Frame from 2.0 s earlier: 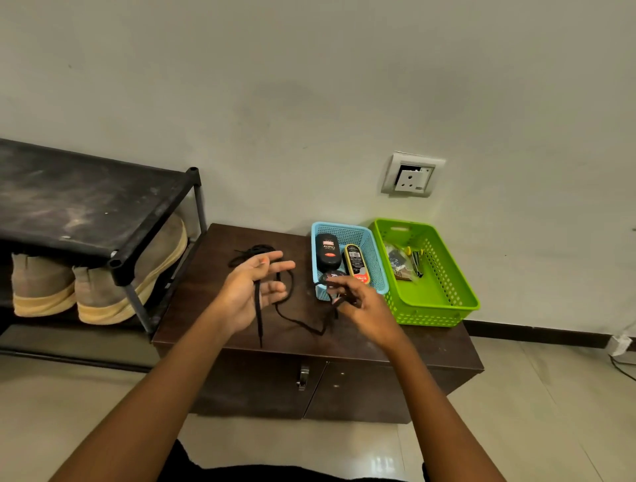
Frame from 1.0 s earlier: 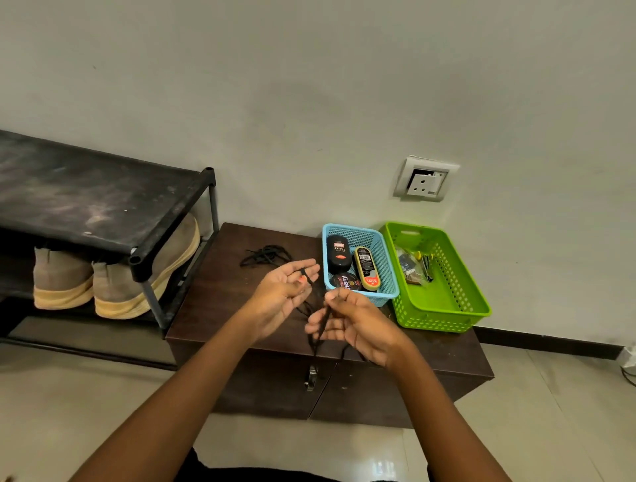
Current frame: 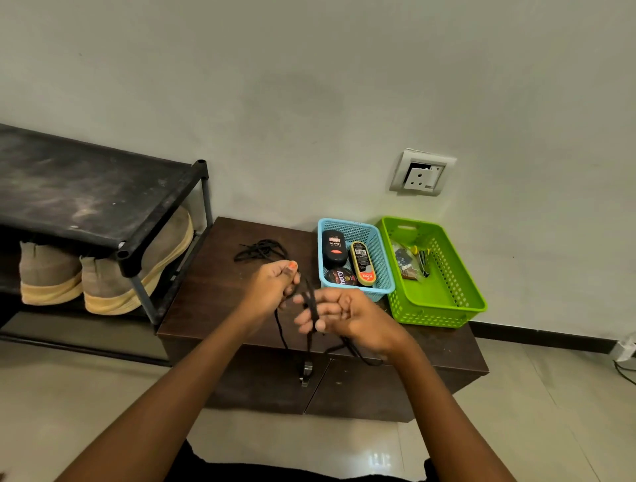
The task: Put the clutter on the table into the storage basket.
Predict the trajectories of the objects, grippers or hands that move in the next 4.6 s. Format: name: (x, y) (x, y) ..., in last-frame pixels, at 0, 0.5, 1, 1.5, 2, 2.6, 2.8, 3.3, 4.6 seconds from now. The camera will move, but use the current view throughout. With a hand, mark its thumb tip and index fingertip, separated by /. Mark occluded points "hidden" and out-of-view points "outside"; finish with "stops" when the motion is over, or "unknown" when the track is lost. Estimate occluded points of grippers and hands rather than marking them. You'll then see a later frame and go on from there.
black shoelace: (310, 316) (310, 324) (342, 282) (344, 269) (343, 279) (349, 273) (350, 270) (342, 269) (327, 298)
left hand: (293, 260)/(297, 283) (300, 272)/(303, 294) (329, 302)/(323, 321) (314, 276)/(313, 296) (304, 277)/(305, 295) (304, 282)/(303, 301) (319, 299)/(313, 317) (317, 298)/(315, 317) (321, 279)/(336, 277)
right hand: (314, 327)/(296, 303) (359, 301)/(341, 284) (352, 265)/(353, 237) (350, 269)/(332, 245) (341, 268)/(325, 275) (356, 261)/(336, 261) (341, 279)/(335, 272) (343, 272)/(334, 252) (330, 286)/(321, 286)

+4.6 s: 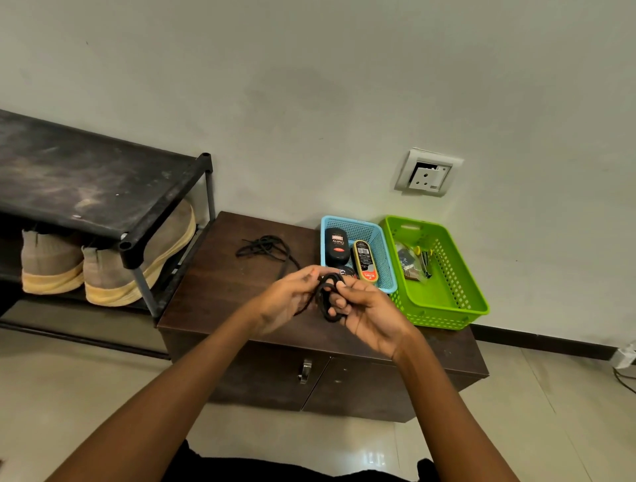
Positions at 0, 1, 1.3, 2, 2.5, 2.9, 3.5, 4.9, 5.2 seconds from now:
black shoelace: (329, 296) (335, 290) (363, 277) (330, 291) (333, 294) (395, 277) (423, 288) hidden hidden
left hand: (324, 276)/(339, 275) (320, 271)/(327, 285) (324, 301)/(327, 309) (321, 281)/(323, 275) (330, 281)/(326, 261) (388, 269)/(384, 250) (420, 278)/(419, 267) (282, 262)/(277, 263) (281, 281)/(275, 280)
right hand: (333, 284)/(324, 283) (350, 262)/(344, 279) (370, 262)/(360, 263) (319, 277)/(313, 286) (339, 282)/(324, 282) (401, 272)/(398, 275) (421, 284)/(427, 291) (423, 291)/(420, 292) (415, 267)/(412, 266)

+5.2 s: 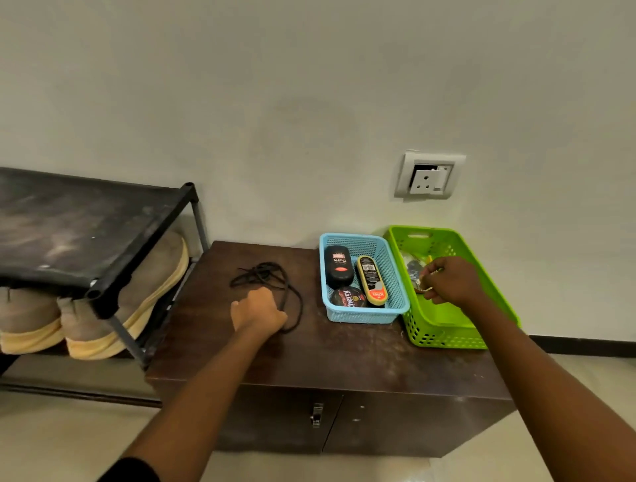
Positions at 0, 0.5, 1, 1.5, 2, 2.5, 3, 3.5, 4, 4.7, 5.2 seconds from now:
black shoelace: (268, 280) (270, 320) (272, 339) (274, 340) (269, 327) (284, 365) (319, 312) (286, 334) (344, 299) (301, 313) (329, 321)
left hand: (280, 312)/(273, 310) (299, 362)/(296, 363) (203, 319)/(214, 316) (248, 328)/(233, 294) (305, 334)/(320, 345) (306, 321)/(303, 345) (305, 324)/(307, 350) (263, 303)/(271, 324) (309, 353)/(312, 372) (283, 299)/(279, 342) (298, 334)/(305, 366)
right hand: (427, 280)/(424, 280) (302, 341)/(283, 329) (321, 331)/(323, 344) (337, 326)/(345, 335) (322, 311)/(300, 308) (339, 331)/(326, 331) (329, 293)/(324, 314) (318, 339)/(310, 361) (342, 286)/(333, 267) (321, 285)/(311, 320) (350, 285)/(341, 267)

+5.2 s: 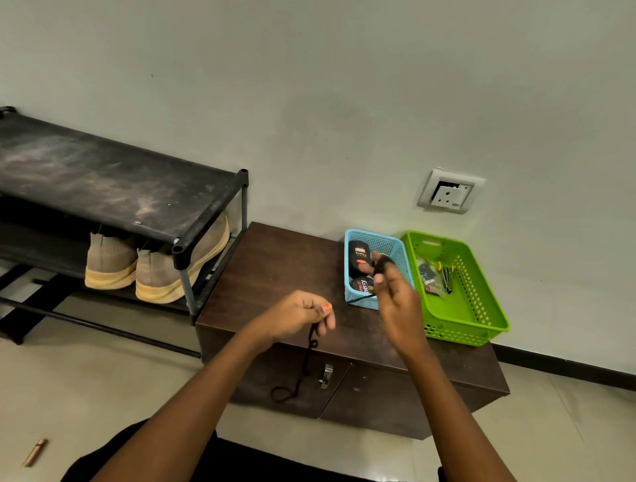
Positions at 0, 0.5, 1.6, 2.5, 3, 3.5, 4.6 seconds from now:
black shoelace: (350, 300) (360, 274) (325, 309) (338, 321) (344, 312) (375, 313) (463, 300)
left hand: (330, 303)/(334, 327) (335, 298)/(335, 319) (304, 278)/(303, 304) (323, 293)/(321, 316) (331, 295)/(333, 291) (369, 305)/(363, 286) (460, 291)/(460, 287)
right hand: (376, 271)/(370, 256) (370, 263)/(348, 250) (332, 306)/(336, 340) (329, 301)/(334, 328) (344, 292)/(340, 306) (383, 295)/(373, 295) (469, 292)/(468, 299)

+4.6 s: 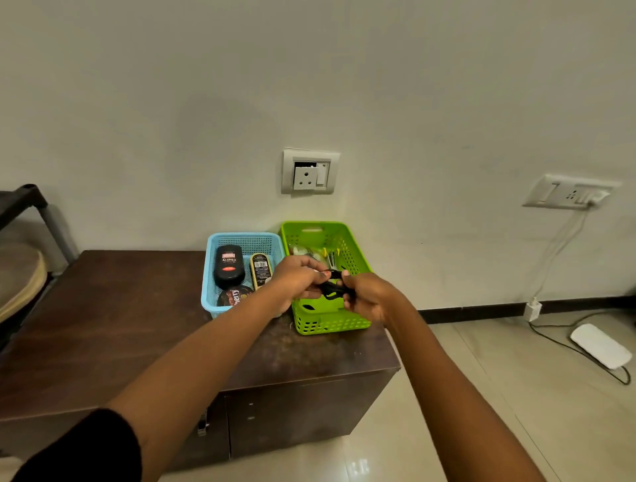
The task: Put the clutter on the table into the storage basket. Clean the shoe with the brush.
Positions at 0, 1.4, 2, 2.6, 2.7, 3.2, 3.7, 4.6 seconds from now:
black shoelace: (334, 285) (345, 301) hidden hidden hidden hidden hidden hidden
beige slip-on shoe: (17, 278) (17, 278) (17, 278) (17, 278) (17, 278) (17, 278) outside outside
left hand: (329, 277)/(327, 272) (322, 289)/(320, 278) (244, 292)/(259, 293) (33, 413)/(45, 417) outside outside outside outside
right hand: (341, 275)/(338, 283) (347, 299)/(353, 291) (355, 288)/(352, 284) (242, 382)/(219, 379) (208, 390)/(181, 392) outside outside outside

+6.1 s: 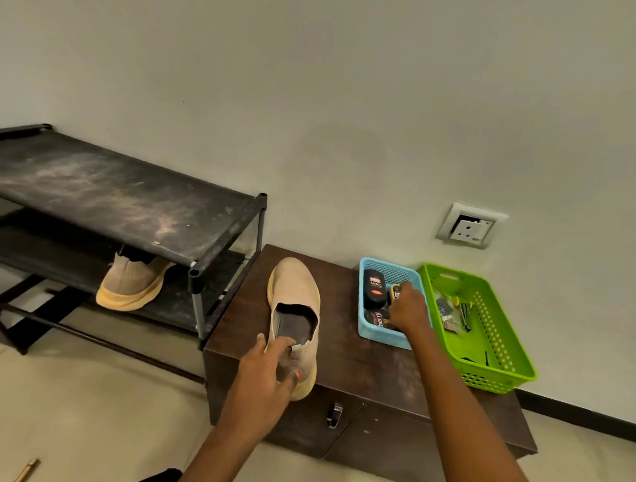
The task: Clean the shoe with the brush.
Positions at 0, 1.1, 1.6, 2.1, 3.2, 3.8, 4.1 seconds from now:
beige slip-on shoe: (294, 320) (295, 334) (286, 322) (291, 328) (293, 332) (288, 353) (287, 348)
yellow shoe brush: (396, 294) (326, 386) (321, 364) (338, 374) (289, 373) (296, 370) (296, 365)
left hand: (299, 367)/(300, 341) (284, 362)/(284, 365) (290, 364)/(287, 377) (289, 376)/(282, 383) (264, 377)/(253, 374) (248, 350)/(248, 356) (281, 438)/(239, 356)
right hand: (400, 303)/(402, 294) (322, 384)/(342, 363) (308, 369)/(330, 338) (325, 386)/(330, 358) (286, 392)/(291, 361) (282, 390)/(292, 356) (287, 380)/(298, 354)

